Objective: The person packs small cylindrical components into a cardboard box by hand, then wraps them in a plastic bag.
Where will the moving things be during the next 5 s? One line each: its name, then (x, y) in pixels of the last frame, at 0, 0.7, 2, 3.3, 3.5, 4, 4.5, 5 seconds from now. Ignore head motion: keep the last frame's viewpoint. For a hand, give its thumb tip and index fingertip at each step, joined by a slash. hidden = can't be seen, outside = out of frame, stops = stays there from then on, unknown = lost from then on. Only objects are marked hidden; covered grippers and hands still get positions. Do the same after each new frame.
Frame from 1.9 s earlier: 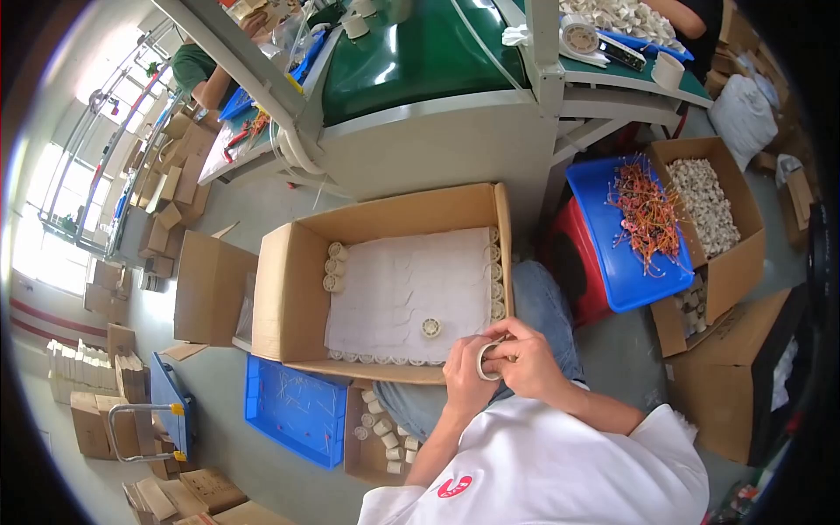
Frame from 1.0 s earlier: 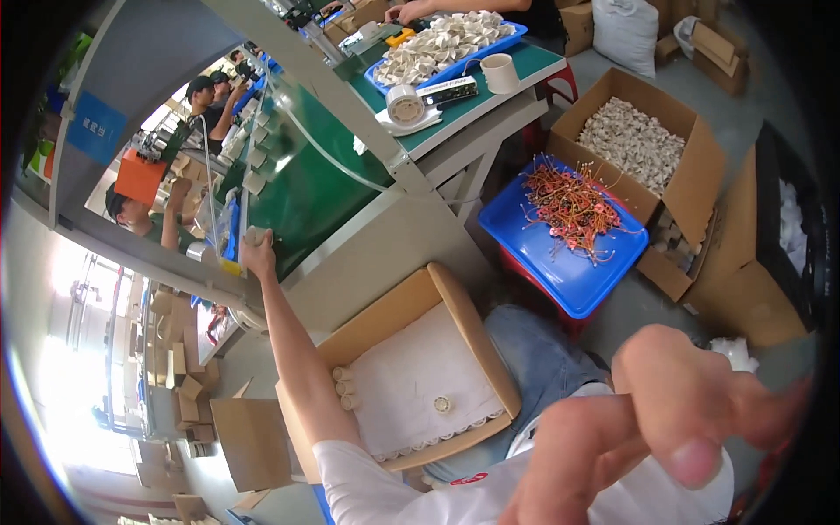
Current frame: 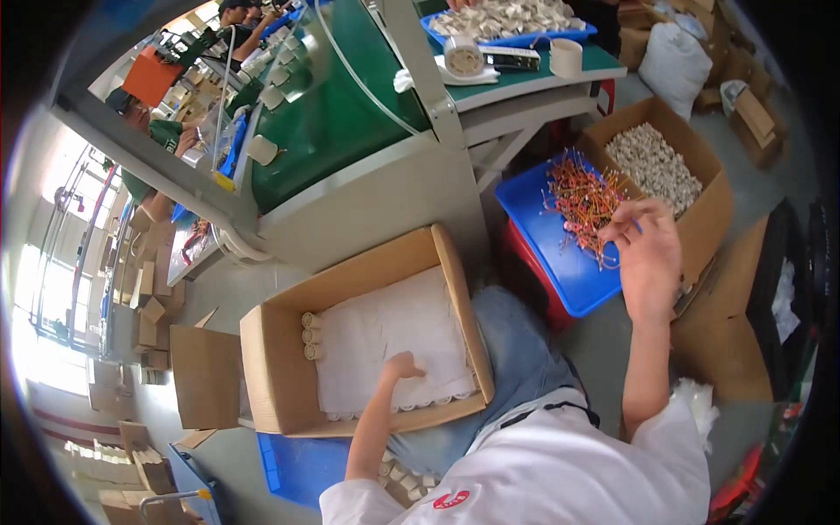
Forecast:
white cylindrical plastic socket: (425, 374) (446, 381) (460, 390) (435, 389) (443, 391) stops
small part with orange wires: hidden hidden (608, 250) (463, 384) (459, 386) hidden hidden hidden
left hand: (419, 374)/(409, 356) (451, 380)/(452, 366) (491, 395)/(476, 370) (458, 385)/(423, 369) (458, 384)/(438, 368) (460, 383)/(444, 370) (458, 384)/(442, 374) (453, 386)/(438, 375)
right hand: (650, 232)/(640, 197) (569, 222)/(579, 224) (624, 246)/(625, 235) (481, 386)/(473, 375) (472, 389)/(465, 378) (455, 394)/(451, 385) (450, 396)/(445, 390) (446, 399)/(439, 391)

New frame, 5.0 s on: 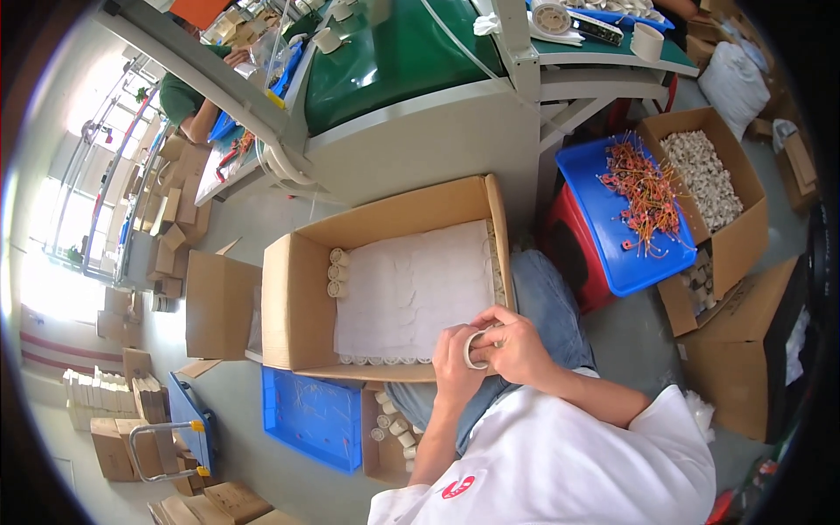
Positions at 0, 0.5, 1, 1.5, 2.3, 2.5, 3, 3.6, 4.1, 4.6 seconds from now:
white cylindrical plastic socket: (476, 349) (472, 350) (470, 350) (484, 318) (312, 66) stops
white cylindrical plastic socket: (336, 290) (336, 290) (336, 290) (336, 290) (336, 290) (336, 290) (343, 290) (428, 312) (480, 362) (483, 362)
small part with orange wires: hidden hidden hidden hidden hidden hidden (670, 270) (532, 303) (515, 341) (522, 328)
left hand: (485, 343)/(474, 329) (485, 340)/(470, 329) (479, 341)/(466, 329) (487, 322)/(478, 299) (338, 100)/(302, 87) (369, 232)/(353, 221) (361, 287)/(348, 275) (422, 329)/(435, 302) (505, 370)/(491, 351) (502, 364)/(481, 342)
right hand: (478, 356)/(473, 347) (475, 354)/(470, 349) (471, 355)/(463, 346) (488, 326)/(482, 314) (629, 273)/(633, 254) (626, 242)/(632, 232) (678, 285)/(678, 272) (535, 310)/(529, 295) (518, 348)/(508, 340) (534, 324)/(535, 307)

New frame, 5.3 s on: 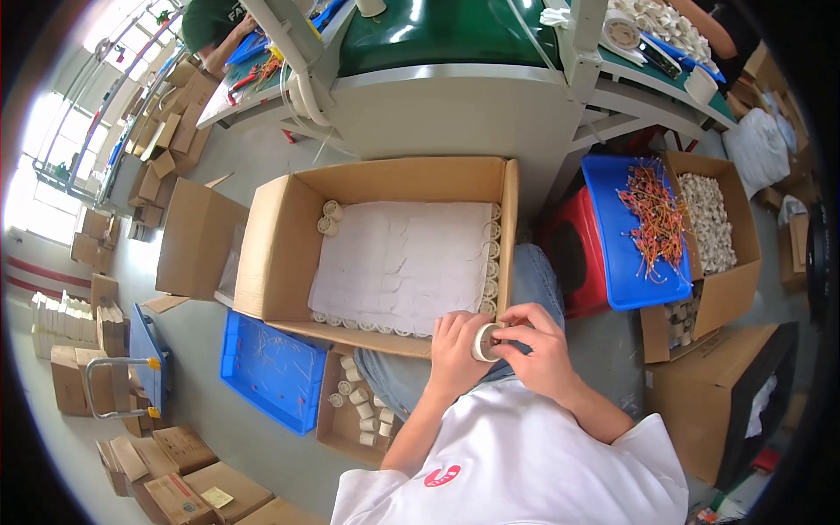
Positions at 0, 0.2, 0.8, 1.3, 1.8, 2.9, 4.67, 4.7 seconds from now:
white cylindrical plastic socket: (487, 343) (492, 341) (492, 341) (496, 336) (459, 219) (374, 1) stops
white cylindrical plastic socket: (327, 226) (327, 226) (327, 226) (327, 226) (327, 226) (327, 226) (479, 343) (479, 346)
left hand: (493, 340)/(489, 317) (497, 337)/(491, 317) (500, 332)/(491, 317) (500, 333)/(496, 312) (484, 226)/(453, 197) (353, 219)/(341, 209) (441, 341)/(483, 322) (442, 347)/(485, 326)
right hand: (501, 346)/(501, 331) (494, 347)/(494, 334) (495, 348)/(494, 335) (499, 337)/(495, 331) (570, 267)/(574, 250) (689, 255)/(697, 247) (517, 295)/(508, 284) (514, 298)/(504, 287)

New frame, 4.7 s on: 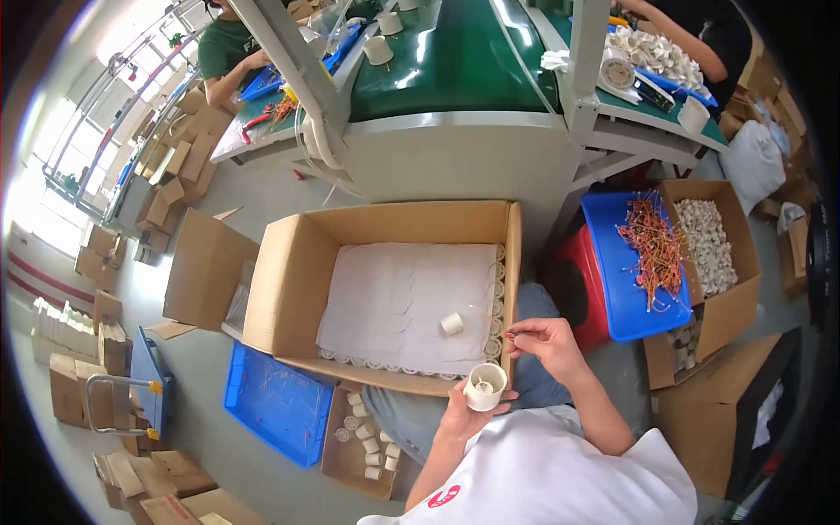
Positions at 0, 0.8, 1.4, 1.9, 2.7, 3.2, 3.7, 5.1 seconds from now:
white cylindrical plastic socket: (486, 386) (477, 383) (468, 380) (494, 383) (498, 381) (461, 176) (411, 42) (402, 42)
white cylindrical plastic socket: (453, 324) (453, 324) (453, 324) (453, 324) (453, 324) (453, 324) (453, 324) (478, 353)
small part with orange wires: (509, 336) (524, 344) (501, 377) hidden hidden hidden hidden hidden
left hand: (450, 388)/(490, 367) (492, 373)/(472, 362) (490, 372)/(464, 359) (501, 380)/(494, 361) (508, 378)/(499, 361) (473, 202)/(447, 164) (418, 66)/(388, 45) (486, 364)/(479, 341)
right hand: (518, 340)/(509, 330) (527, 351)/(528, 337) (514, 380)/(512, 370) (495, 389)/(493, 379) (499, 386)/(497, 378) (583, 338)/(590, 315) (640, 334)/(647, 319) (672, 240)/(676, 233)

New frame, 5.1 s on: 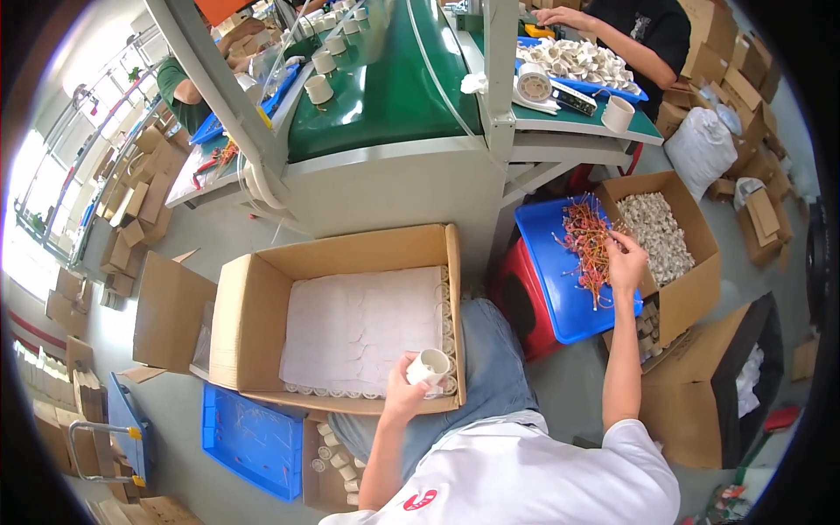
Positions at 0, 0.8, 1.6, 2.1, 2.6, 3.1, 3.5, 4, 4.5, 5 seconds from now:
white cylindrical plastic socket: (428, 369) (478, 378) (425, 398) (430, 392) (446, 391) (443, 393) (452, 381) (320, 98) (307, 97) (307, 97)
white paper liner sheet: (362, 329) (362, 329) (362, 329) (362, 329) (362, 329) (362, 329) (362, 329) (362, 329) (362, 329) (385, 327)
small part with orange wires: hidden (600, 268) (477, 363) (460, 392) hidden hidden hidden hidden hidden hidden
left hand: (434, 378)/(426, 357) (499, 386)/(479, 358) (452, 413)/(441, 378) (444, 385)/(424, 369) (453, 385)/(445, 367) (453, 389)/(444, 371) (462, 383)/(454, 363) (344, 103)/(312, 85) (411, 286)/(399, 262) (409, 310)/(409, 302)
right hand: (611, 237)/(614, 230) (603, 269)/(603, 261) (489, 368)/(485, 354) (470, 397)/(469, 382) (449, 396)/(444, 384) (447, 398)/(442, 388) (453, 385)/(448, 374) (564, 344)/(569, 328) (586, 312)/(588, 300) (501, 371)/(512, 330)

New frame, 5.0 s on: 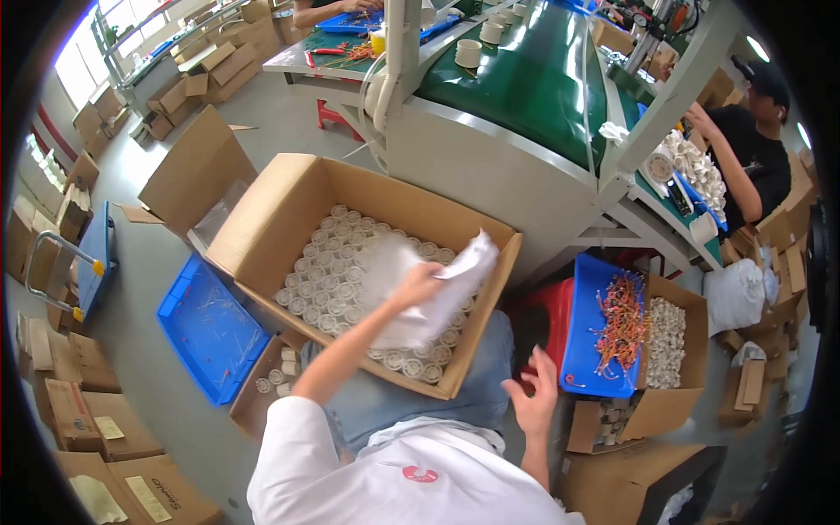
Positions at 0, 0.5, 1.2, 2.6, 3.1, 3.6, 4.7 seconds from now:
white paper liner sheet: (423, 289) (546, 349) (691, 509) hidden hidden hidden hidden
clear plastic film: (352, 278) (352, 278) (352, 278) (378, 295) (373, 296) (371, 295) (381, 300)
left hand: (446, 285)/(448, 277) (466, 365)/(473, 353) (501, 316)/(500, 300) (459, 270)/(462, 261) (465, 270)/(466, 264) (462, 263)/(460, 260) (462, 276)/(469, 267)
right hand: (509, 382)/(538, 351) (445, 388)/(447, 357) (698, 516)/(699, 520) (476, 266)/(480, 266) (478, 270)/(481, 270) (483, 261)/(487, 261) (464, 309)/(469, 311)

